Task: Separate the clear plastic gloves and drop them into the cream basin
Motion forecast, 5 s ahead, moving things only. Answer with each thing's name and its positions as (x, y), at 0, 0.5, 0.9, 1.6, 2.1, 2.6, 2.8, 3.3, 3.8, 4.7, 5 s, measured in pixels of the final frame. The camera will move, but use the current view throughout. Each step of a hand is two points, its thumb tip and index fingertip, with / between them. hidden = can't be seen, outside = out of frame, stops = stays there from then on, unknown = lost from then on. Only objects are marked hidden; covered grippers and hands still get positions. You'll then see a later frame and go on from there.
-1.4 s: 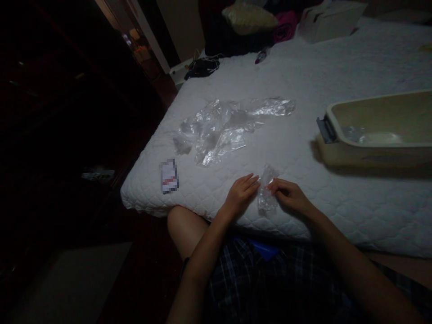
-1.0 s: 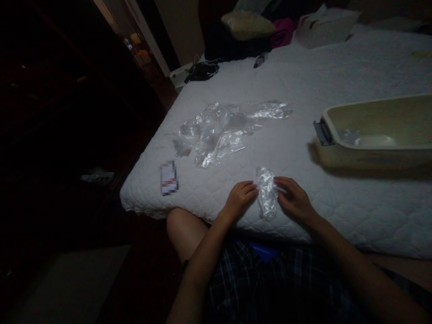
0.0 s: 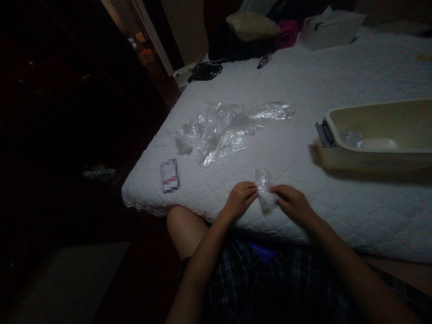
folded clear plastic glove: (265, 190) (264, 181) (264, 181) (261, 181) (261, 185) (261, 183) (262, 183) (263, 182) (261, 188) (264, 183) (264, 182)
left hand: (258, 195)/(260, 190) (258, 188)/(259, 190) (258, 184)/(257, 191) (257, 185)/(257, 190) (255, 187)/(254, 185) (256, 193)/(260, 191) (256, 196)/(261, 188) (257, 192)/(260, 188) (252, 180)/(251, 183) (260, 188)/(255, 185) (261, 188)/(256, 185)
right hand: (275, 196)/(269, 191) (270, 186)/(270, 183) (269, 183)/(274, 180) (262, 179)/(257, 177) (265, 175)/(259, 173) (265, 174)/(264, 171) (265, 174)/(263, 172) (278, 172)/(273, 171) (270, 173)/(265, 173) (269, 174)/(269, 175) (265, 177)/(267, 178)

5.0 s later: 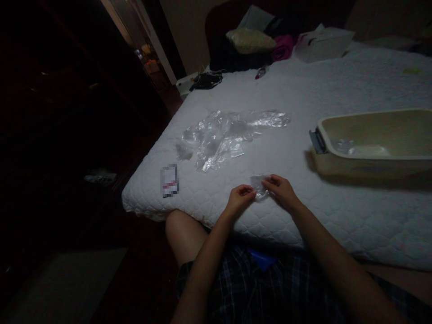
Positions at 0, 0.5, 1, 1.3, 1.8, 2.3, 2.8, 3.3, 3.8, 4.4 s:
folded clear plastic glove: (260, 187) (305, 161) (351, 139) (340, 144) (336, 145) (339, 146) (343, 147) stops
clear plastic glove: (220, 154) (220, 154) (220, 154) (220, 154) (220, 154) (220, 154) (220, 154) (220, 154) (217, 156) (214, 160)
left hand: (258, 193)/(253, 190) (258, 193)/(253, 191) (257, 192)/(252, 191) (257, 192)/(252, 192) (258, 192)/(253, 192) (256, 192)/(253, 193) (257, 191)/(254, 192) (233, 189)/(235, 184) (231, 188)/(230, 181) (231, 188)/(230, 181)
right hand: (262, 182)/(264, 184) (304, 156)/(309, 161) (352, 134)/(361, 124) (341, 142)/(348, 133) (333, 153)/(326, 151) (327, 152)/(321, 150) (288, 142)/(283, 138) (250, 177)/(247, 169) (223, 166)/(217, 160) (224, 153)/(223, 153)

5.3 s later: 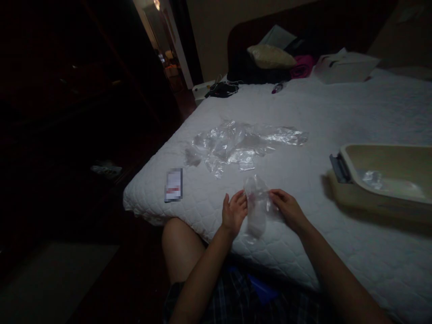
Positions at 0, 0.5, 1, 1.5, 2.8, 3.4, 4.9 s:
clear plastic glove: (257, 207) (258, 216) (249, 217) (254, 216) (262, 221) (263, 221) (266, 213)
left hand: (230, 194)/(243, 192) (251, 201)/(250, 202) (240, 197)/(244, 196) (239, 196)/(242, 198) (251, 203)/(250, 204) (243, 199)/(248, 202) (248, 195)/(262, 198)
right hand: (269, 195)/(267, 194) (273, 195)/(268, 194) (261, 211)/(259, 200) (274, 195)/(271, 197) (273, 198)/(268, 195) (282, 191)/(273, 193) (299, 183)/(295, 181)

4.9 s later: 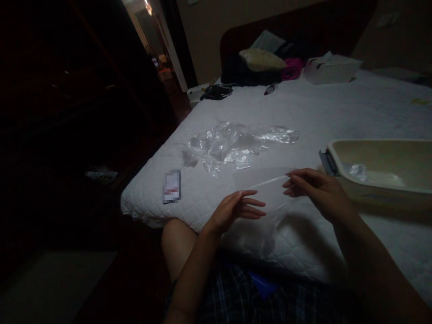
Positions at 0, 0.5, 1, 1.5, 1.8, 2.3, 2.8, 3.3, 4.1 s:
clear plastic glove: (261, 207) (269, 211) (264, 209) (264, 210) (266, 208) (265, 207) (268, 204) stops
left hand: (244, 191)/(257, 193) (245, 184)/(259, 189) (238, 190)/(243, 192) (233, 196)/(237, 199) (234, 198)/(238, 203) (236, 203)/(238, 202) (234, 206)/(236, 203) (229, 211)/(239, 211) (233, 212)/(242, 211)
right hand: (291, 177)/(287, 176) (292, 173)/(290, 176) (269, 178)/(269, 179) (270, 180)/(271, 177) (272, 178)/(273, 173) (271, 180)/(269, 174) (237, 230)/(234, 229) (238, 227)/(237, 229) (239, 228)/(234, 226)

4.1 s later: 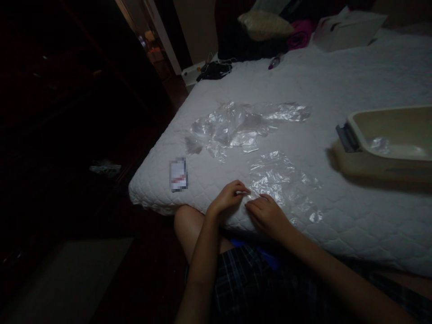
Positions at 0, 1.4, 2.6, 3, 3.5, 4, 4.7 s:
clear plastic glove: (281, 185) (278, 180) (281, 177) (282, 179) (282, 180) (282, 179) (281, 176)
left hand: (244, 195)/(252, 193) (252, 192)/(250, 193) (255, 191)/(258, 189) (258, 194)/(260, 193) stops
right hand: (251, 210)/(246, 209) (269, 187)/(265, 182) (268, 180)/(265, 181) (278, 202)/(268, 197) (275, 209)/(269, 205) (272, 193)/(268, 190) (271, 184)/(268, 175)

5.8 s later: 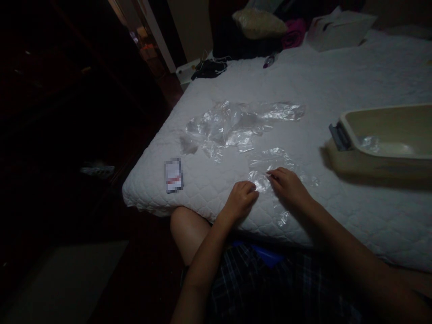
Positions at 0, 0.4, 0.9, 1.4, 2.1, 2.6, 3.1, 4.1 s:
left hand: (257, 196)/(258, 195) (266, 201)/(269, 198) stops
right hand: (271, 177)/(266, 175) (294, 203)/(286, 198) (291, 206)/(282, 201) (289, 208)/(281, 202) (288, 201)/(281, 196) (285, 191)/(281, 182) (280, 191)/(274, 187) (284, 191)/(276, 185)

